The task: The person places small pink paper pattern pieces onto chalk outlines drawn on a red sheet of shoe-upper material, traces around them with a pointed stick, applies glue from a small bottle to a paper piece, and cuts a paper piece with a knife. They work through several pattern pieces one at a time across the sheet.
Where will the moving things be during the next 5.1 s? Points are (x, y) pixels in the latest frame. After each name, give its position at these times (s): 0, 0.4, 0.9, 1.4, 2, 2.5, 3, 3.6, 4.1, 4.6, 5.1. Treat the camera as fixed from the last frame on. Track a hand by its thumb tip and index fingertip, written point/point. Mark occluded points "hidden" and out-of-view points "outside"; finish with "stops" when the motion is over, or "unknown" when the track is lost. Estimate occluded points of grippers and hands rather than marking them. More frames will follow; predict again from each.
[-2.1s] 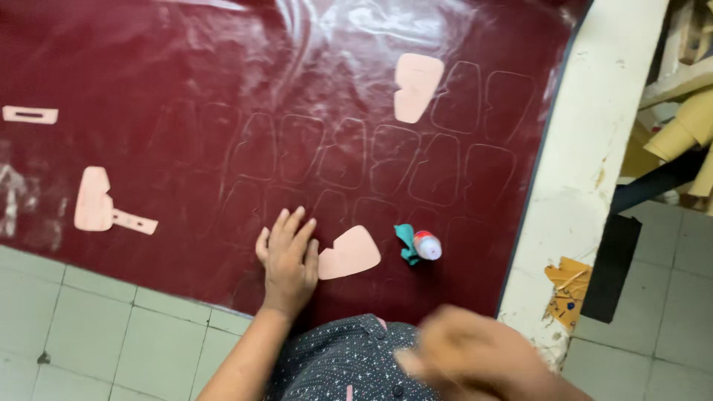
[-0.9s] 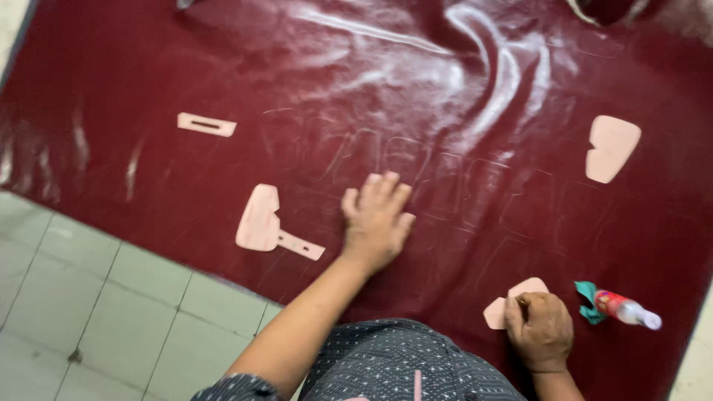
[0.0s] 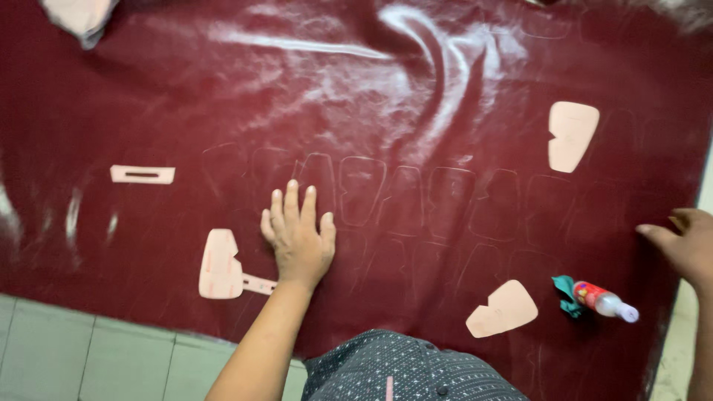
pink notched paper pattern piece: (572, 135) (572, 135) (572, 135) (565, 135) (557, 106) (528, 136) (526, 134) (528, 134) (528, 133) (529, 132) (508, 135)
thin gold pointed tracing stick: (616, 241) (669, 211) (645, 195) (588, 140) (565, 164) (547, 184) (543, 185) (542, 186) (541, 187) (543, 185) (524, 134)
left hand: (328, 218)/(308, 190) (325, 219)/(306, 191) (325, 219)/(305, 193) (324, 220)/(304, 194) (348, 205)/(329, 178) (502, 156)/(518, 124) (499, 155)/(510, 124) (499, 155)/(510, 124) (500, 156)/(511, 123) (501, 154)/(515, 135) (523, 198)/(528, 181)
right hand: (635, 224)/(658, 217) (643, 205)/(671, 192) (627, 198)/(651, 183) (555, 167)/(587, 98) (581, 125)/(580, 128) (536, 179)/(541, 163) (534, 179)/(539, 165) (533, 180)/(541, 165) (532, 181)/(538, 166) (532, 184)/(538, 169) (522, 129)/(519, 131)

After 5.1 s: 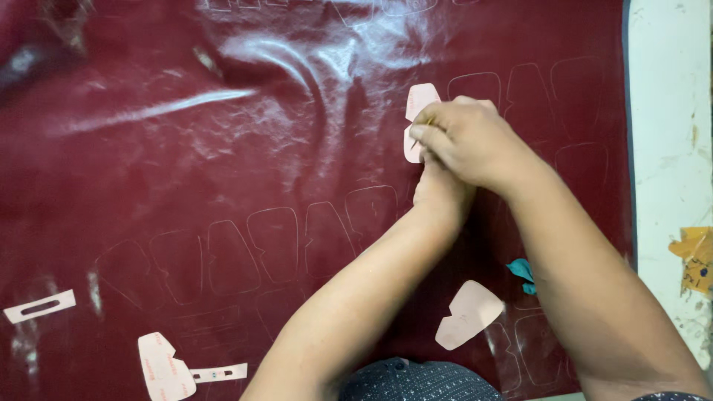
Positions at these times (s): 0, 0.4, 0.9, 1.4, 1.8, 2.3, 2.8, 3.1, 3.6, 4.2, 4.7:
pink notched paper pattern piece: (422, 120) (422, 123) (423, 124) (426, 119) (431, 121) (430, 124) (430, 123) (427, 124) (410, 126) (374, 134) (372, 134)
thin gold pointed tracing stick: (423, 131) (418, 121) (426, 101) (430, 68) (448, 82) (478, 153) (436, 161) (453, 127) (449, 126) hidden hidden
left hand: (459, 181)/(459, 160) (456, 178)/(461, 161) (455, 165)/(451, 138) (445, 146)/(427, 125) (428, 148)/(427, 147) (405, 147)/(424, 144) (411, 145)/(420, 145) (406, 145)/(420, 138) (299, 123)/(283, 85) (366, 164)/(366, 136) (368, 162)/(359, 132)
right hand: (417, 128)/(418, 128) (409, 125)/(413, 133) (413, 105)/(415, 107) (413, 72)/(418, 74) (445, 74)/(449, 78) (468, 151)/(472, 155) (422, 162)/(425, 162) (435, 137)/(445, 124) (421, 133)/(429, 118) (398, 185)/(397, 162) (400, 185)/(398, 160)

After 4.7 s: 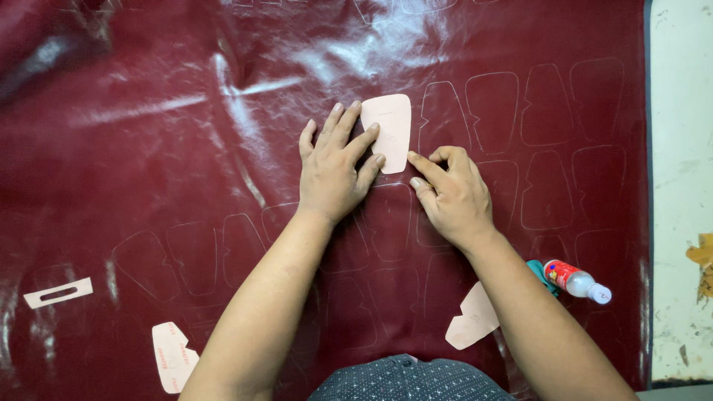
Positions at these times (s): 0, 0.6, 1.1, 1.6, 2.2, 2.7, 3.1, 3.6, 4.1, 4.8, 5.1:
thin gold pointed tracing stick: hidden hidden hidden hidden hidden (383, 153) (384, 127) (371, 114) (399, 83) (425, 170) (424, 174)
left hand: (383, 159)/(375, 129) (383, 162)/(374, 130) (383, 161)/(373, 129) (383, 162)/(374, 129) (409, 156)/(399, 132) (439, 201)/(442, 173) (435, 196)/(434, 165) (428, 171)/(429, 150) (395, 164)/(397, 146) (385, 158)/(388, 155) (374, 151)/(388, 156)
right hand: (414, 183)/(412, 158) (413, 185)/(410, 159) (413, 185)/(411, 159) (413, 186)/(410, 159) (445, 112)/(445, 110) (375, 159)/(382, 156) (375, 135)/(381, 136) (360, 117)/(367, 116) (391, 85)/(397, 84) (421, 172)/(421, 170) (414, 175)/(417, 174)

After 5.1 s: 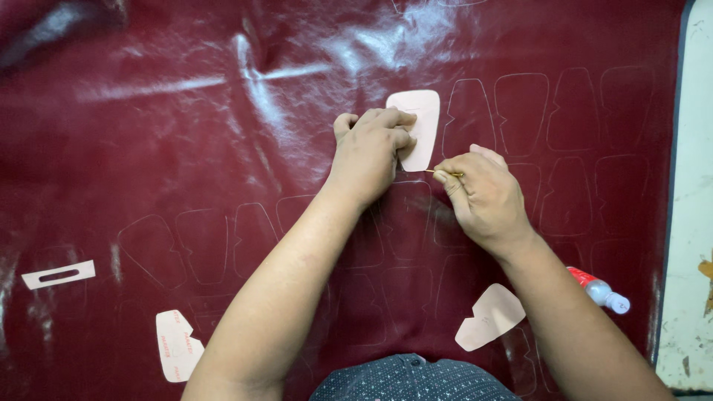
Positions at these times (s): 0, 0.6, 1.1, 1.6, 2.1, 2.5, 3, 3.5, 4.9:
pink notched paper pattern piece: (417, 128) (414, 128) (339, 124) stops
thin gold pointed tracing stick: (448, 173) (460, 160) (450, 109) (446, 104) (517, 151) (510, 152) (565, 113) (557, 104) (623, 138)
left hand: (396, 147)/(409, 153) (395, 151)/(407, 144) (332, 156)/(336, 142) stops
right hand: (438, 174)/(440, 172) (452, 154)/(446, 157) (433, 113)/(437, 105) (430, 107)/(433, 101) (498, 151)/(505, 143) (489, 149)/(493, 144) (541, 106)/(550, 105) (539, 98)/(546, 95) (593, 135)/(604, 135)

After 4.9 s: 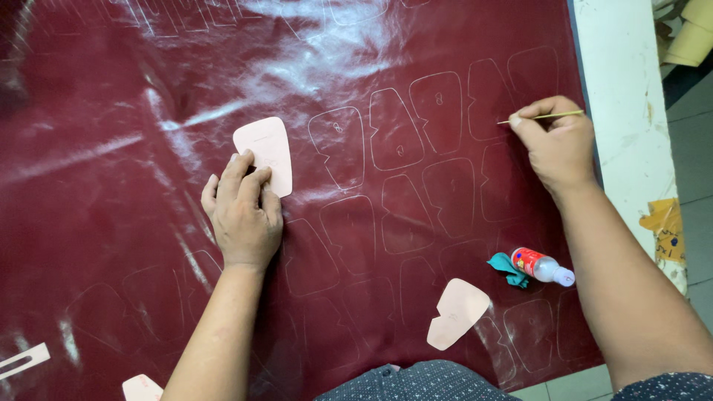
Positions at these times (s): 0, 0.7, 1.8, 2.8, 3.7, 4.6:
thin gold pointed tracing stick: (541, 116) (578, 77) (581, 259) (399, 286) (342, 260) (278, 228)
left hand: (271, 187)/(268, 173) (269, 188)/(267, 175) (301, 354)/(297, 340) outside outside outside
right hand: (515, 118)/(525, 116) (554, 77)/(566, 70) (584, 266)/(592, 259) (382, 292)/(373, 284) (332, 265)/(328, 258) (272, 238)/(266, 231)

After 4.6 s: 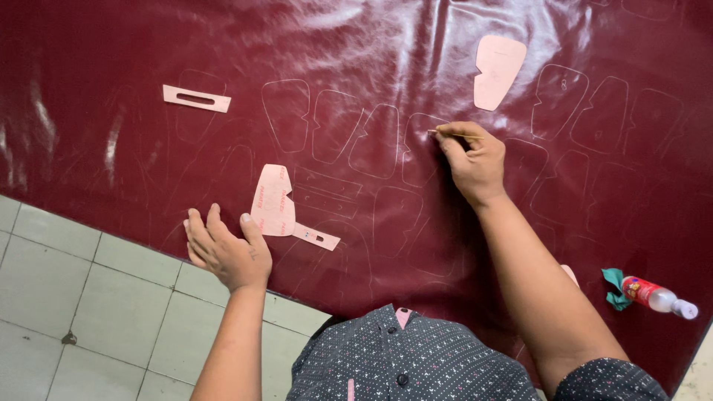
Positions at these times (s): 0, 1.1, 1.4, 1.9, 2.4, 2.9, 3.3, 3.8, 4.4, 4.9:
thin gold pointed tracing stick: (455, 134) (401, 147) (375, 100) (365, 101) (314, 91) (307, 91) (381, 177) (488, 256) (422, 189) hidden
right hand: (443, 139)/(442, 130) (387, 155)/(385, 147) (360, 109)/(360, 102) (356, 108)/(354, 101) (303, 99)/(302, 92) (298, 97)/(296, 90) (374, 183)/(362, 181) (477, 263)/(486, 240) (407, 206)/(423, 168) (344, 184)/(349, 144)

